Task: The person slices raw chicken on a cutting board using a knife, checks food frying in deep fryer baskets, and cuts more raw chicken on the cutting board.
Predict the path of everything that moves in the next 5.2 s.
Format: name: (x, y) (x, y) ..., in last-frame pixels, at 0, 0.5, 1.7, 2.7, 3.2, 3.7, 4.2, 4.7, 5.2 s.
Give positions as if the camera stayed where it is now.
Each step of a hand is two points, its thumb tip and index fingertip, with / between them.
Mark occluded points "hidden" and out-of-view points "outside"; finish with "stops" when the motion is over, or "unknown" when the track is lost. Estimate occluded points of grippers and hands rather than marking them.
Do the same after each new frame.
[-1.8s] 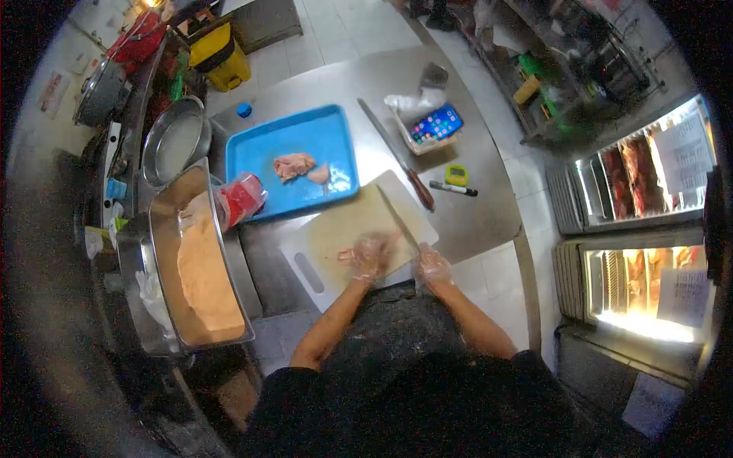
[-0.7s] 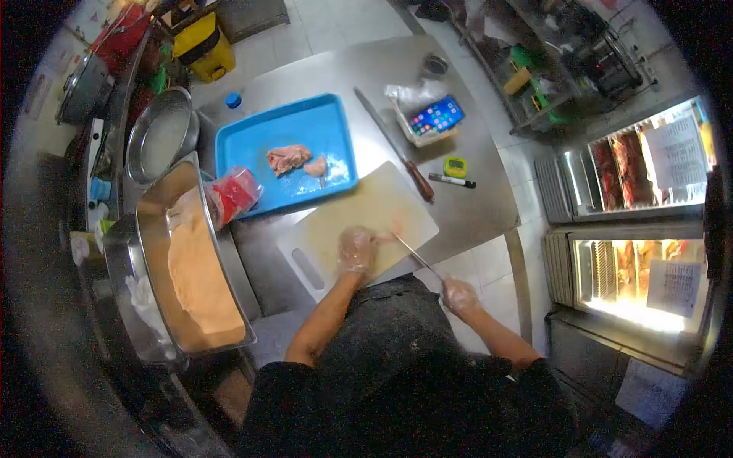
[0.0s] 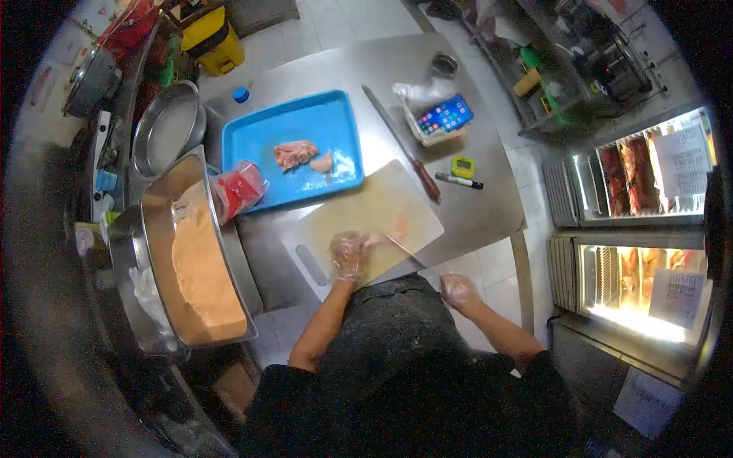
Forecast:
chef's knife: (417, 260) (381, 245) (389, 237) (382, 244) (365, 233) (362, 244) (374, 252) (390, 265) (384, 256)
raw chicken strips: (369, 240) (377, 242) (373, 246) (374, 246) (385, 242) (379, 243) stops
left hand: (369, 245)/(364, 237) (368, 253)/(366, 246) (370, 250)/(359, 249) (364, 265)/(368, 255) (369, 259)/(370, 249) (365, 265)/(363, 258) stops
right hand: (440, 283)/(440, 281) (408, 271)/(405, 269) (418, 265)/(422, 260) (412, 264)/(415, 261) (395, 260)/(395, 254) (397, 264)/(398, 263) (410, 268)/(412, 266) (424, 280)/(425, 278) (416, 265)/(417, 268)

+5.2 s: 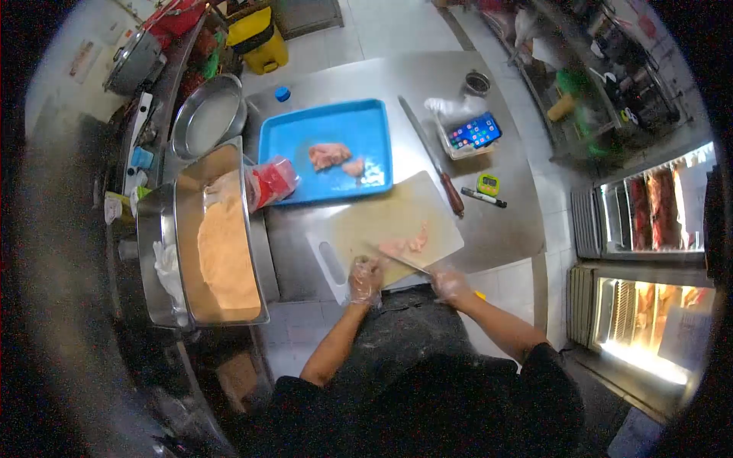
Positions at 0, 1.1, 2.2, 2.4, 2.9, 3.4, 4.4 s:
chef's knife: (403, 262) (388, 255) (380, 241) (376, 238) (392, 246) (406, 255) (391, 249)
left hand: (381, 268)/(378, 260) (380, 259)/(372, 256) (380, 266)/(369, 254) (376, 253)/(366, 241) (388, 254)/(382, 246) (373, 251)/(369, 254) (363, 255)/(357, 257)
right hand: (432, 275)/(434, 278) (419, 271)/(423, 269) (408, 263)/(409, 259) (403, 262)/(405, 258) (418, 270)/(418, 266) (432, 281)/(436, 276) (419, 270)/(420, 267)

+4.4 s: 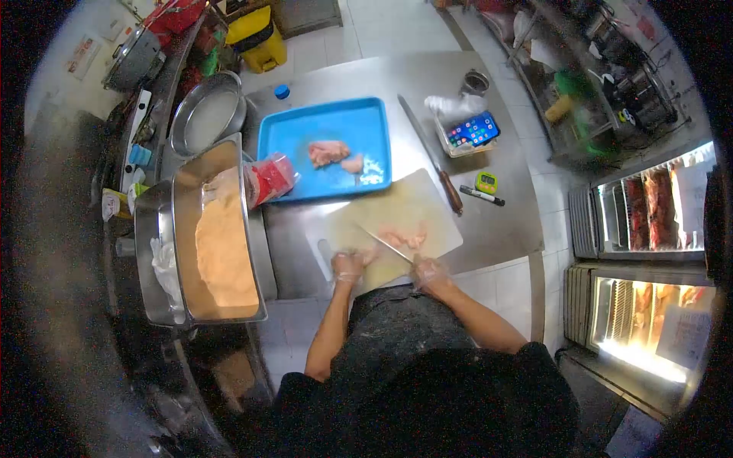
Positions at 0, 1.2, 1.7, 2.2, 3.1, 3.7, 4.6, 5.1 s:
chef's knife: (389, 246) (369, 236) (392, 250) (399, 265) (451, 240) (413, 246) (421, 229) (427, 230)
raw chicken strips: (397, 240) (398, 237) (396, 239) (394, 237) (402, 235) (390, 236) (377, 252) (247, 210)
left hand: (362, 252)/(355, 254) (370, 254)/(365, 253) (350, 259)/(350, 259) (368, 250)/(362, 256) (403, 237)/(390, 229) (395, 237)/(390, 226) (385, 251)/(383, 245) (250, 201)/(258, 200)
right hand: (417, 267)/(419, 264) (399, 255)/(399, 256) (422, 274)/(423, 270) (423, 284)/(427, 280) (459, 273)/(465, 268) (435, 273)/(440, 268) (435, 259)/(442, 253) (439, 259)/(445, 258)

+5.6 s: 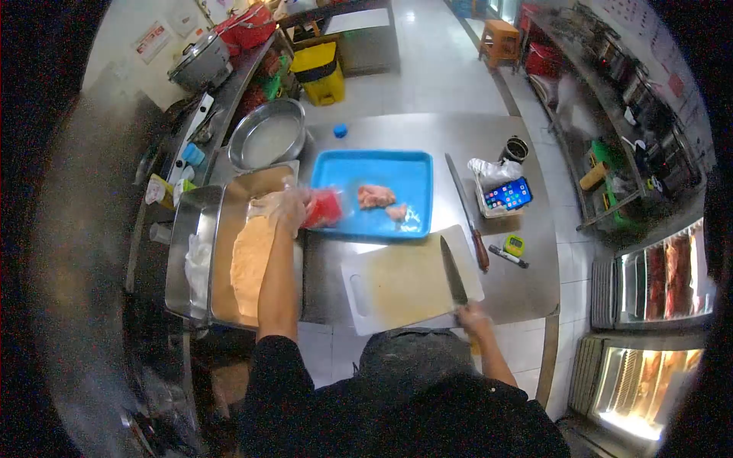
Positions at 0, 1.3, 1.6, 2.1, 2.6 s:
chef's knife: (454, 277) (452, 276) (431, 285) (440, 282) (413, 269)
small raw chicken piece: (396, 212) (418, 278) (412, 290) (396, 293) (412, 293)
left hand: (312, 194)/(302, 198) (419, 277)/(421, 270) (419, 292)/(415, 290) (401, 296)/(402, 292) (419, 294)/(416, 295)
right hand: (460, 308)/(466, 308) (458, 309)/(465, 305) (449, 313)/(455, 307) (459, 308)/(465, 307) (425, 290)/(429, 285)

